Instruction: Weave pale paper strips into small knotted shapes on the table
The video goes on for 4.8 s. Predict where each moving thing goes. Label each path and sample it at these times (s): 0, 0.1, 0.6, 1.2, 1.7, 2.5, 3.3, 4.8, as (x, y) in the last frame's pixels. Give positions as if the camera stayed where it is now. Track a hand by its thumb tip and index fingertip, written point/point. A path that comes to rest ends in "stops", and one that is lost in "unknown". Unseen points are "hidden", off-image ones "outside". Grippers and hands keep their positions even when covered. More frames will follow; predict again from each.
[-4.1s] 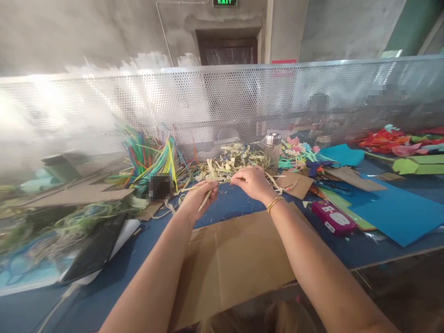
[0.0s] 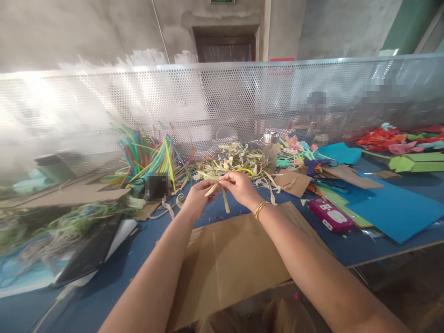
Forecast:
right hand: (221, 183)/(218, 183) (220, 184)/(217, 183) (216, 184)/(217, 186) (217, 181)/(221, 183) (223, 179)/(221, 180) (223, 178)/(226, 185) (226, 178)/(228, 182) (224, 180)/(227, 186)

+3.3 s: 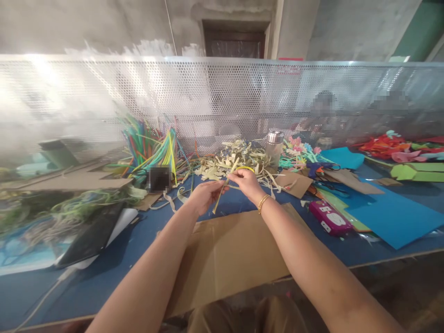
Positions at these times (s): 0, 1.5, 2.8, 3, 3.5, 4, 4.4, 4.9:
pale woven paper strips: (225, 183) (226, 181) (219, 178) (215, 177) (213, 183) (224, 177) (223, 178) (219, 177)
left hand: (226, 184)/(226, 185) (229, 184)/(228, 187) (221, 181)/(220, 180) (217, 179)/(217, 177) (216, 180)/(212, 178) (224, 184)/(221, 184) (226, 184)/(225, 184) (219, 179)/(221, 178)
right hand: (229, 174)/(230, 178) (226, 176)/(229, 182) (228, 176)/(231, 173) (221, 179)/(228, 186) (214, 196)/(219, 203) (227, 172)/(229, 177) (221, 175)/(224, 183) (238, 164)/(233, 166)

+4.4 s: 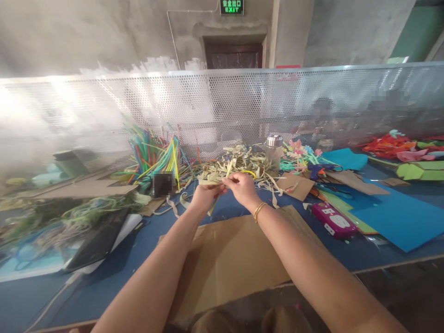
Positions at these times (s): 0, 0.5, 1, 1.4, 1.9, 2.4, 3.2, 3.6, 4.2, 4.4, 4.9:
pale woven paper strips: (224, 182) (220, 182) (219, 183) (221, 183) (226, 182) (222, 181) (215, 181) (219, 181) (223, 183) (223, 183) (219, 180)
left hand: (227, 188)/(226, 189) (221, 184)/(222, 182) (220, 185)/(221, 183) (222, 185)/(221, 184) (227, 186)/(225, 192) (218, 185)/(218, 187) (216, 182)/(217, 187) (218, 182)/(218, 184) (225, 187)/(222, 189) (222, 185)/(222, 187) (210, 179)/(218, 179)
right hand: (222, 180)/(225, 187) (238, 168)/(234, 170) (238, 170)/(236, 175) (227, 181)/(227, 182) (225, 181)/(226, 184) (223, 179)/(224, 168) (225, 176)/(225, 176) (225, 182)/(225, 186) (227, 185)/(228, 190) (226, 186)/(228, 190) (231, 180)/(231, 184)

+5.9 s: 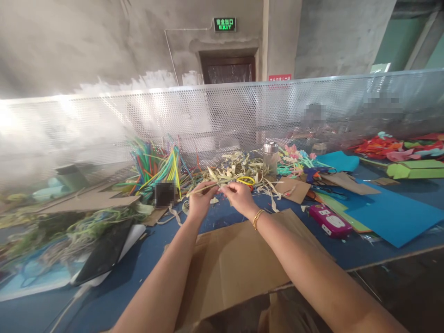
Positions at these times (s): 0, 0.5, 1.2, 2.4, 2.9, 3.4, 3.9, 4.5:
right hand: (223, 187)/(222, 194) (224, 189)/(223, 189) (223, 192)/(224, 195) (223, 189)/(222, 192) (223, 190)/(222, 191) (225, 189)/(223, 189) (225, 189)/(224, 185) (226, 189)/(226, 188)

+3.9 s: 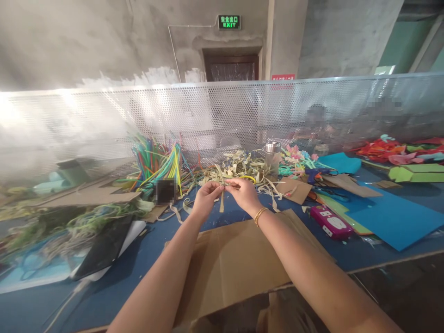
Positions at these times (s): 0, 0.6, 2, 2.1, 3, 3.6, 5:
right hand: (226, 188)/(225, 183) (227, 188)/(227, 187) (226, 189)/(227, 190) (226, 189)/(227, 190) (221, 189)/(221, 193) (226, 185)/(229, 189) (227, 182)/(230, 189)

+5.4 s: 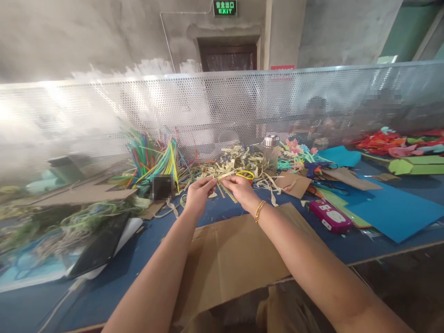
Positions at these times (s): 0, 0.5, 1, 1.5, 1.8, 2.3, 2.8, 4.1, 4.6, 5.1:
left hand: (219, 181)/(217, 181) (215, 181)/(212, 181) (220, 184)/(220, 184) (221, 190)/(220, 186) (219, 186)/(220, 183) (221, 182)/(221, 180) (222, 183)/(222, 178) (215, 180)/(213, 180) (221, 181)/(219, 179) (221, 182)/(221, 180)

